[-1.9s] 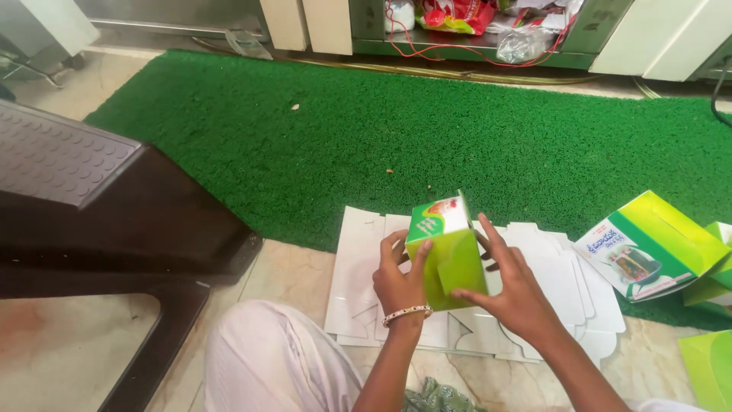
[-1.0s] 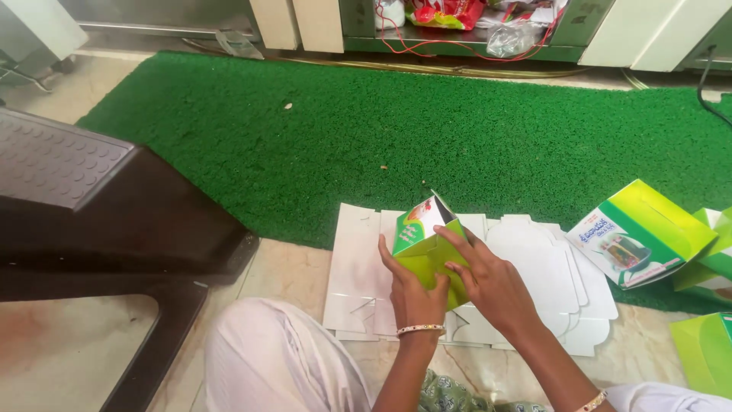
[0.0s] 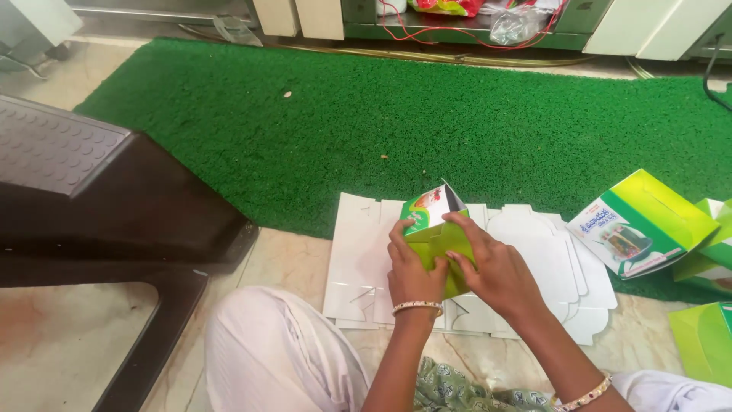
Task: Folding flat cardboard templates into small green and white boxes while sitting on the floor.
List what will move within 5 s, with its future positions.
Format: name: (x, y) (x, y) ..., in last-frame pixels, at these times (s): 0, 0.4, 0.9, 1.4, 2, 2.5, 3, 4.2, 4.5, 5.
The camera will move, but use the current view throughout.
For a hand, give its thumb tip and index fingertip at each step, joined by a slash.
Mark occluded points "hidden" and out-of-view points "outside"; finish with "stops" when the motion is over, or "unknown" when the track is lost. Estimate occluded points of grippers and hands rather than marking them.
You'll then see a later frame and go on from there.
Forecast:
green and white printed box: (439, 238) (446, 239) (440, 241) (455, 240) (448, 233) (447, 234) (455, 255) (429, 262) (420, 270) (418, 286)
left hand: (443, 256)/(408, 222) (442, 258)/(408, 222) (428, 266)/(398, 233) (459, 255)/(409, 228) (448, 256)/(407, 224) (451, 256)/(413, 217) (449, 260)/(430, 212) (400, 254)/(421, 227) (409, 250)/(408, 233) (406, 273)/(399, 245)
right hand: (451, 254)/(450, 213) (458, 251)/(465, 210) (453, 259)/(456, 218) (468, 261)/(487, 217) (460, 260)/(476, 229) (460, 267)/(462, 237) (461, 277)/(463, 222) (435, 278)/(447, 241) (435, 286)/(437, 245) (426, 312)/(407, 266)

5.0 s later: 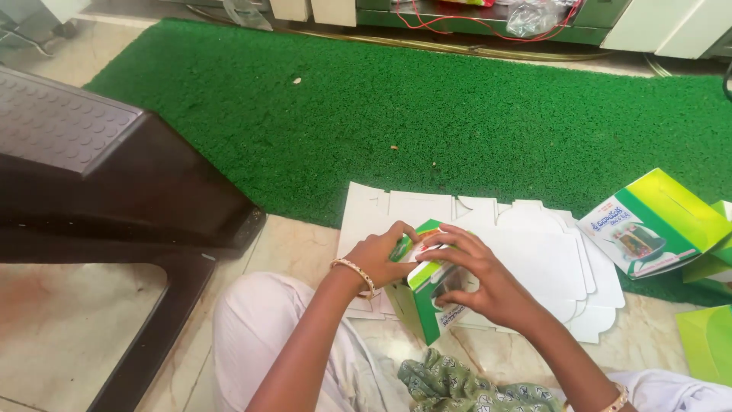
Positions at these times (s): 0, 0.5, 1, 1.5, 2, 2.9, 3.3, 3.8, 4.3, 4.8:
green and white printed box: (429, 282) (431, 286) (434, 288) (449, 279) (459, 280) (470, 274) (467, 286) (459, 302) (461, 316) (468, 305)
left hand: (417, 268)/(410, 239) (411, 263)/(418, 234) (415, 258)/(418, 235) (410, 283)/(424, 231) (439, 277)/(410, 233) (451, 263)/(432, 230) (452, 275)/(444, 239) (458, 262)/(429, 249) (444, 296)/(431, 257) (444, 284)/(445, 254)
right hand: (437, 308)/(420, 261) (433, 273)/(423, 262) (430, 275)/(418, 259) (461, 245)/(450, 238) (462, 247)/(471, 226) (460, 268)/(471, 215) (463, 260)/(476, 217) (462, 252)/(453, 251) (468, 293)/(461, 273) (474, 258)/(460, 258)

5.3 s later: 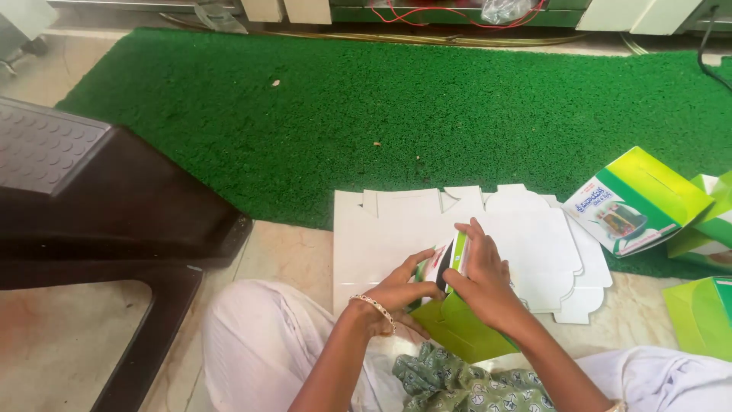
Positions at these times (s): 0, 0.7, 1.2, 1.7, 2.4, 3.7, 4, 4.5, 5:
green and white printed box: (463, 298) (461, 282) (459, 300) (468, 253) (445, 244) (447, 249) (449, 251) (462, 259) (457, 249)
left hand: (439, 296)/(431, 253) (471, 319)/(424, 233) (425, 340)/(430, 239) (452, 313)/(422, 203) (464, 296)/(405, 218) (438, 257)/(424, 218) (443, 242)/(426, 234) (436, 235)/(425, 241) (445, 270)/(412, 220)
right hand: (446, 276)/(461, 225) (455, 226)/(454, 231) (475, 260)/(463, 255) (455, 237)/(449, 209) (442, 260)/(448, 203) (455, 272)/(451, 251) (459, 258)/(444, 229) (446, 246)/(437, 233) (441, 242)/(431, 215)

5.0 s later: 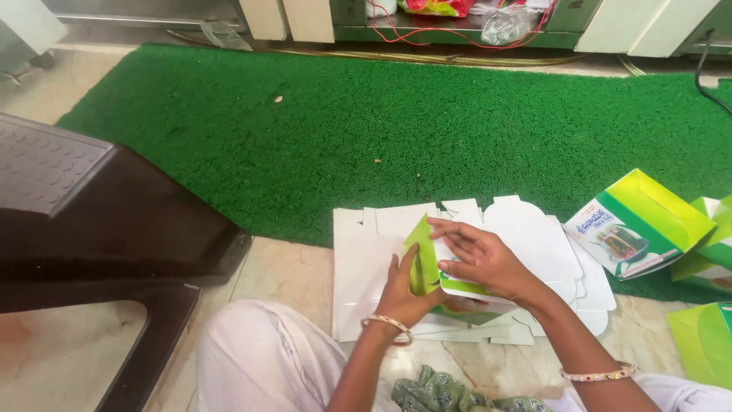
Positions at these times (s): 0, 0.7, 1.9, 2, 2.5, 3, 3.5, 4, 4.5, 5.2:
green and white printed box: (457, 275) (458, 282) (461, 285) (462, 285) (463, 269) (524, 279) (658, 284) (705, 281) (681, 307) (681, 307)
flat white and green cardboard template: (454, 268) (454, 268) (454, 268) (454, 268) (454, 268) (454, 268) (454, 268) (455, 264) (454, 268) (486, 279)
left hand: (446, 295)/(412, 243) (427, 249)/(415, 244) (421, 253)/(415, 239) (418, 253)/(415, 238) (416, 246)/(412, 233) (467, 244)/(477, 236) (425, 314)/(393, 284) (351, 268)/(333, 263) (353, 247)/(343, 243) (445, 250)/(394, 258)
right hand: (442, 268)/(432, 239) (439, 262)/(427, 238) (447, 273)/(427, 253) (446, 277)/(430, 257) (463, 277)/(458, 254) (510, 284)/(506, 234) (635, 293)/(665, 264) (644, 297)/(684, 263) (536, 275)/(555, 254) (445, 211)/(448, 170)

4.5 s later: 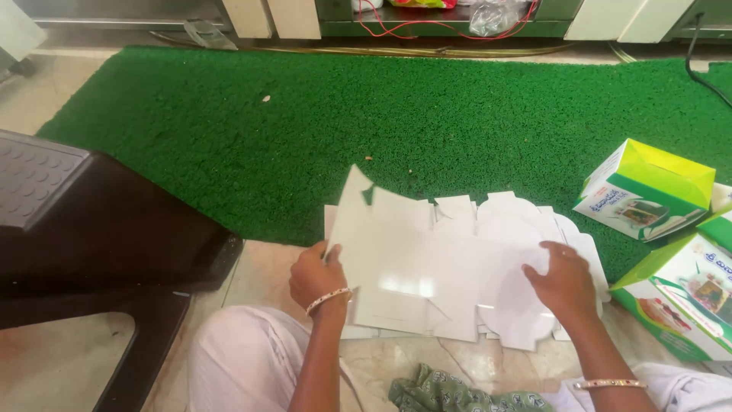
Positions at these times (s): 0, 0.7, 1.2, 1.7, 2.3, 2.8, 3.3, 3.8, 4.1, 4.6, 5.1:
flat white and green cardboard template: (440, 265) (469, 278) (473, 278) (472, 283) (472, 308) (468, 302) (466, 299) (465, 305) stops
left hand: (336, 249)/(327, 245) (427, 250)/(376, 259) (367, 238)/(373, 231) (389, 241)/(393, 230) (395, 261)/(413, 251) (387, 294)/(387, 251) (413, 266)/(387, 264) (406, 301)/(404, 288) (381, 320)/(379, 308) (390, 297)/(378, 279) (374, 272)/(371, 260)
right hand: (525, 268)/(544, 246) (427, 209)/(429, 166) (466, 190)/(470, 175) (447, 212)/(442, 188) (449, 233)/(439, 181) (431, 211)/(429, 204) (423, 225)/(423, 218) (429, 230)/(429, 222) (432, 237)/(431, 229) (430, 240)/(429, 232) (428, 228)/(428, 208)

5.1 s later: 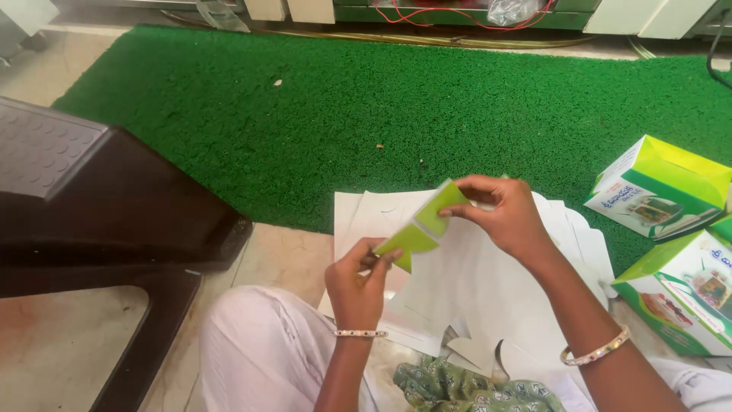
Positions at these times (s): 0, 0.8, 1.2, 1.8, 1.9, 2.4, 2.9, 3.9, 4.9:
flat white and green cardboard template: (480, 286) (460, 257) (466, 258) (501, 250) (494, 250) (467, 254) (455, 233) (459, 215) (475, 214)
left hand: (392, 253)/(389, 241) (383, 190)/(373, 201) (413, 175)/(404, 179) (425, 262)/(442, 244) (432, 268)/(442, 240) (453, 253)/(448, 245) (439, 216)/(433, 216) (443, 201)/(438, 191) (457, 292)/(452, 265)
right hand: (447, 211)/(447, 192) (480, 216)/(495, 201) (488, 224)/(494, 192) (521, 208)/(518, 190) (516, 210)/(512, 193) (484, 229)/(477, 217) (526, 218)/(541, 183) (483, 266)/(482, 263) (500, 258)/(489, 259)

